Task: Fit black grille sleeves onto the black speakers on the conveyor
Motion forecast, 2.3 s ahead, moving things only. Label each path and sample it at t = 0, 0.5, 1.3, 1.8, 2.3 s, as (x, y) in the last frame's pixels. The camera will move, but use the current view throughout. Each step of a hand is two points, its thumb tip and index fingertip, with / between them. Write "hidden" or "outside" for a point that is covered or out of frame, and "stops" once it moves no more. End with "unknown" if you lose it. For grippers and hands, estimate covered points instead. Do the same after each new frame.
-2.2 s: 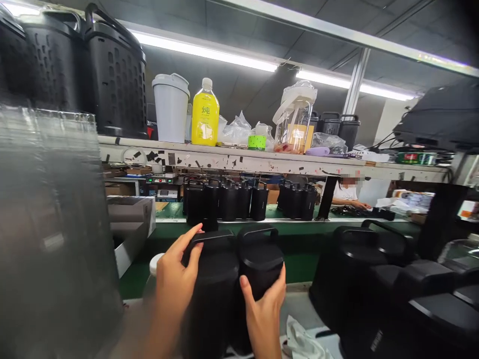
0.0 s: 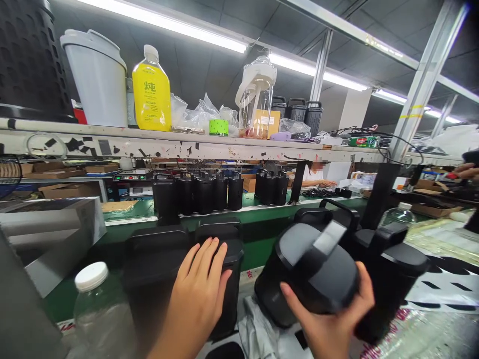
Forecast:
black speaker with handle: (307, 277) (266, 268) (255, 271) stops
left hand: (226, 266)/(227, 246) (225, 265)/(227, 245) (173, 260)/(174, 234) (111, 255)/(112, 250) (109, 256)/(103, 271)
right hand: (284, 276)/(364, 264) (251, 247)/(296, 239) (261, 282)/(297, 267) (243, 304)/(238, 289) (206, 237)/(201, 236)

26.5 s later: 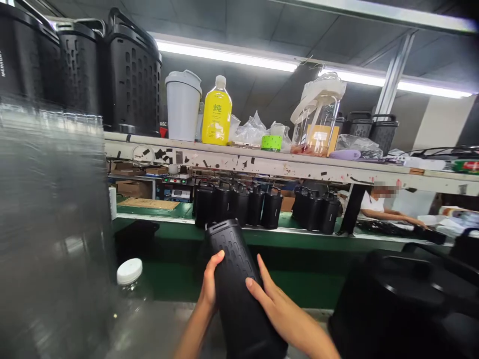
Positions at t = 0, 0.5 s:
black speaker with handle: (243, 291) (250, 283)
left hand: (226, 247)/(233, 252) (218, 231)/(216, 231)
right hand: (251, 270)/(260, 251) (251, 255)/(244, 253)

